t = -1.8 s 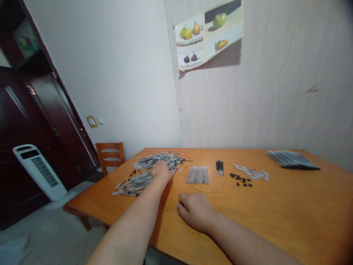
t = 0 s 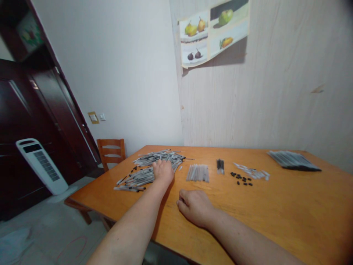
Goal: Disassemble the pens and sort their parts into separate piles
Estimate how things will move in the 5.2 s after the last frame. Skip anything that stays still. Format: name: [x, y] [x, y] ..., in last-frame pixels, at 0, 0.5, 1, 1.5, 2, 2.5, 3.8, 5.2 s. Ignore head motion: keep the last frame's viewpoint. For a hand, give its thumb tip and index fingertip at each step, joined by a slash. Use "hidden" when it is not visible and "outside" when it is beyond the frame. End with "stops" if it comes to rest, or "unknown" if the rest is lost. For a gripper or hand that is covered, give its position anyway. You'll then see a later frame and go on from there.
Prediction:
translucent pen barrel: hidden hidden hidden [175, 154] [184, 157] [205, 155] [213, 161] [209, 162]
left hand: [171, 168]/[170, 167] [172, 169]/[172, 168] [172, 170]/[172, 168] [176, 161]/[175, 159] [186, 157]/[186, 158] [208, 158]/[208, 159] [214, 159]/[216, 164] [208, 161]/[212, 165]
right hand: [181, 202]/[183, 204] [180, 202]/[183, 204] [180, 202]/[183, 204] [180, 202]/[183, 205] [195, 186]/[197, 191] [220, 169]/[219, 176] [220, 173]/[216, 183] [215, 172]/[216, 182]

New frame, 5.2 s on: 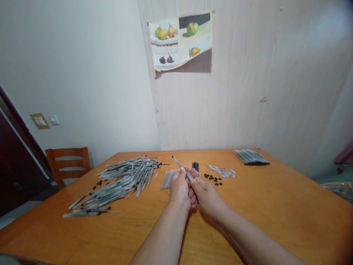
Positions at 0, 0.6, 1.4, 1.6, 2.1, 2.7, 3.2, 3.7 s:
translucent pen barrel: [183, 169] [181, 168] [167, 164] [168, 166] [170, 164] [171, 164] [172, 164] [175, 165]
clear pen cap: hidden hidden [193, 180] [199, 175] [231, 170] [232, 177] [234, 175] hidden
left hand: [182, 167]/[186, 171] [183, 166]/[185, 170] [168, 163]/[170, 165] [169, 164]/[171, 166] [173, 164]/[175, 167] [175, 165]/[176, 168] [176, 165]/[177, 168] [179, 165]/[179, 169]
right hand: [188, 178]/[190, 188] [188, 180]/[189, 187] [192, 184]/[192, 191] [199, 178]/[197, 182] [232, 173]/[233, 176] [235, 183]/[235, 183] [236, 181]/[235, 183] unknown

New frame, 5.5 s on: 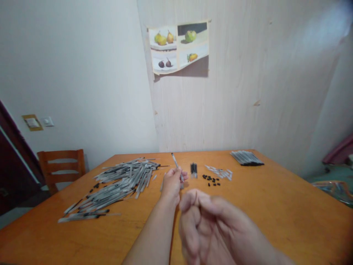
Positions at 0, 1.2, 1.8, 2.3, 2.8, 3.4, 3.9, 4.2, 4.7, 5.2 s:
translucent pen barrel: [177, 166] [193, 169] [196, 171] [201, 178] [193, 169] [187, 171] stops
left hand: [181, 166]/[182, 172] [195, 176]/[194, 181] [198, 178]/[197, 180] [201, 183]/[201, 182] [197, 172]/[197, 175] [192, 171]/[194, 173] [191, 170]/[192, 176] stops
right hand: [203, 188]/[191, 196] [209, 172]/[208, 175] [212, 167]/[212, 176] [210, 168]/[211, 173] [205, 176]/[206, 175] [202, 177]/[198, 185] [197, 179]/[198, 186] [196, 179]/[197, 186] [199, 178]/[197, 185] [200, 177]/[198, 185]

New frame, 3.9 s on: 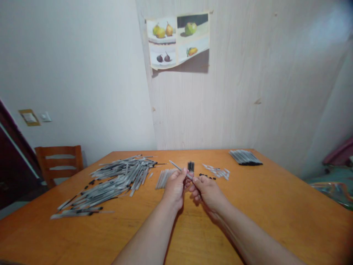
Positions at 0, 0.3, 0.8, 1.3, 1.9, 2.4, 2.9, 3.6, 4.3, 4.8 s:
small black pen tip: hidden hidden hidden hidden hidden [192, 180] [192, 181] [218, 177] [217, 182] [214, 184]
right hand: [192, 177]/[193, 185] [191, 178]/[192, 184] [194, 177]/[192, 184] [195, 175]/[193, 184] [194, 176]/[192, 183] [191, 183]/[195, 184] [191, 184]/[195, 185] [222, 179]/[223, 181] [221, 183]/[223, 187] unknown

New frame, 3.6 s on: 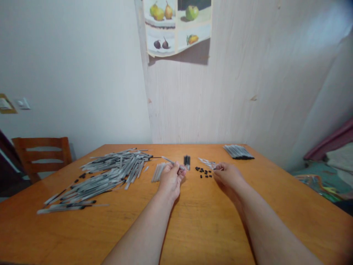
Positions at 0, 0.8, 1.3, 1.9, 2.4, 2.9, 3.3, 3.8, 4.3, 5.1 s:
translucent pen barrel: [174, 163] [174, 163] [174, 163] [176, 164] [177, 164] [170, 162] [154, 161] stops
small black pen tip: [215, 170] [214, 174] [210, 176] hidden hidden hidden hidden hidden hidden hidden
thin black ink refill: hidden hidden hidden hidden [189, 173] [187, 171] [188, 168] [191, 164] [187, 162] [187, 161]
left hand: [178, 163]/[177, 166] [178, 163]/[177, 166] [179, 163]/[177, 166] [180, 163]/[179, 168] [182, 163]/[182, 168] [175, 161]/[174, 164] [156, 154]/[157, 160] stops

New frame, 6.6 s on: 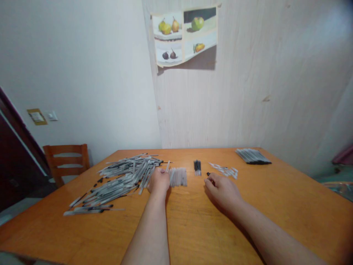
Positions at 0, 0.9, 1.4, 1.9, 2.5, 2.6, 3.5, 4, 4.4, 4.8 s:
translucent pen barrel: [168, 168] [168, 175] [168, 176] [169, 176] [169, 176] [169, 176] hidden hidden hidden hidden
left hand: [167, 173]/[163, 174] [166, 178]/[166, 178] [165, 176]/[166, 177] [164, 175]/[167, 177] [164, 174]/[166, 176] [164, 174]/[166, 176] [161, 172]/[161, 172] [138, 178]/[136, 176] [137, 180]/[135, 180] [137, 180]/[136, 181]

